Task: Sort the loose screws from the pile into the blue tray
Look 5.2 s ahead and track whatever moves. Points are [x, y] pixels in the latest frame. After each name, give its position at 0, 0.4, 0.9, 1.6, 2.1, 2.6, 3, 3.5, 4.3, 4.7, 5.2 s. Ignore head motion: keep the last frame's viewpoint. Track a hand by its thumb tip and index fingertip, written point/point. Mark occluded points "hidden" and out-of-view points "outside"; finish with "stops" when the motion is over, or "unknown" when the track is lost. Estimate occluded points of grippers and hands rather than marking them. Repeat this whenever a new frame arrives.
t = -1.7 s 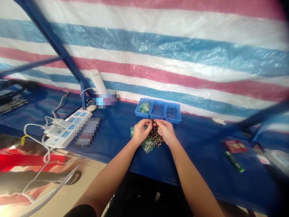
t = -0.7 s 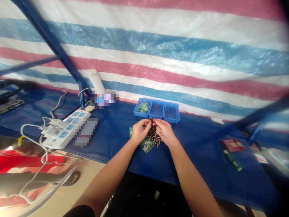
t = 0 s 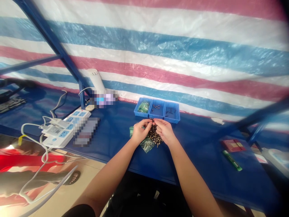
small black screw: [153, 121] [165, 116] hidden hidden hidden hidden hidden hidden hidden hidden hidden
small black screw: hidden hidden hidden [151, 120] [151, 120] [151, 120] [151, 120] [151, 120] [151, 120] [152, 120] [165, 115]
left hand: [151, 124]/[151, 121] [149, 123]/[150, 121] [155, 129]/[156, 126] [150, 124]/[149, 124] [149, 123]/[148, 122] [149, 123]/[149, 123] [149, 122]/[149, 121] [150, 122]/[150, 121] [150, 122]/[150, 120] [150, 122]/[151, 123] [145, 120]/[147, 124]
right hand: [156, 121]/[154, 120] [166, 116]/[166, 114] unknown

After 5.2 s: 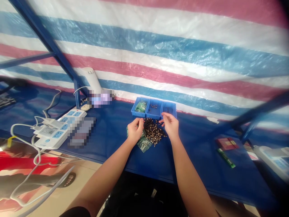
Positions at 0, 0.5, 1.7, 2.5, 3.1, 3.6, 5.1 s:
small black screw: hidden hidden [151, 124] [149, 120] [148, 120] [148, 120] [162, 116]
right hand: [163, 116]/[162, 112] [154, 125]/[151, 125] [154, 126]/[150, 124] [152, 122]/[149, 120] [150, 122]/[149, 120] [150, 122]/[149, 120] [161, 116]/[161, 115]

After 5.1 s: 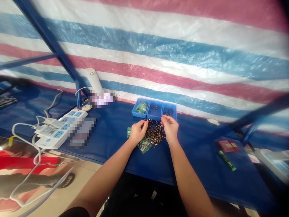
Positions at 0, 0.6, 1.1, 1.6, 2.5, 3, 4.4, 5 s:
right hand: [162, 117]/[162, 116] [162, 120]/[160, 118] [150, 129]/[148, 129] [151, 129]/[149, 130] [153, 127]/[149, 125] [153, 123]/[152, 123] [152, 123]/[150, 121] [151, 124]/[149, 121]

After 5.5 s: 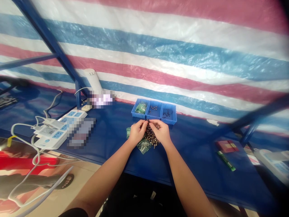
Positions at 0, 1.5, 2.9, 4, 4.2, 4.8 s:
small black screw: hidden hidden [156, 124] [151, 123] [149, 122] [148, 122]
right hand: [151, 124]/[149, 121] [150, 124]/[149, 121] [158, 127]/[156, 125] [150, 126]/[152, 122] [150, 126]/[150, 122] [149, 127]/[148, 123]

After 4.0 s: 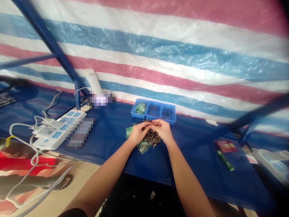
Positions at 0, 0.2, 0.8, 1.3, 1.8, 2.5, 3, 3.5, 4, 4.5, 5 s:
left hand: [150, 127]/[151, 124] [148, 125]/[148, 124] [146, 124]/[146, 126] [146, 123]/[145, 129] [146, 124]/[145, 129] [145, 123]/[145, 129] [146, 123]/[146, 128] [147, 124]/[145, 130] stops
right hand: [150, 126]/[152, 122] [149, 127]/[149, 122] [148, 127]/[147, 123] [147, 127]/[146, 123] [147, 127]/[146, 123] [147, 127]/[146, 124] [148, 126]/[146, 123] [148, 126]/[146, 123] [151, 123]/[151, 119] [156, 127]/[153, 124] [155, 126]/[152, 123]

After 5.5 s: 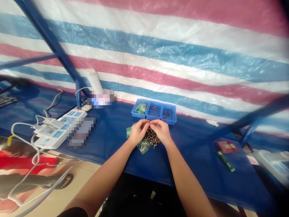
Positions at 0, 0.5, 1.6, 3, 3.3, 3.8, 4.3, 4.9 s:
left hand: [149, 125]/[149, 122] [147, 124]/[147, 125] [147, 124]/[146, 129] [147, 124]/[148, 126] [146, 123]/[146, 129] [146, 123]/[145, 130] [147, 124]/[147, 127] [146, 123]/[146, 130]
right hand: [151, 124]/[150, 123] [149, 125]/[148, 123] [148, 127]/[146, 124] [150, 125]/[147, 121] [149, 126]/[146, 122] [148, 126]/[146, 122] [150, 125]/[148, 123] [153, 122]/[154, 114]

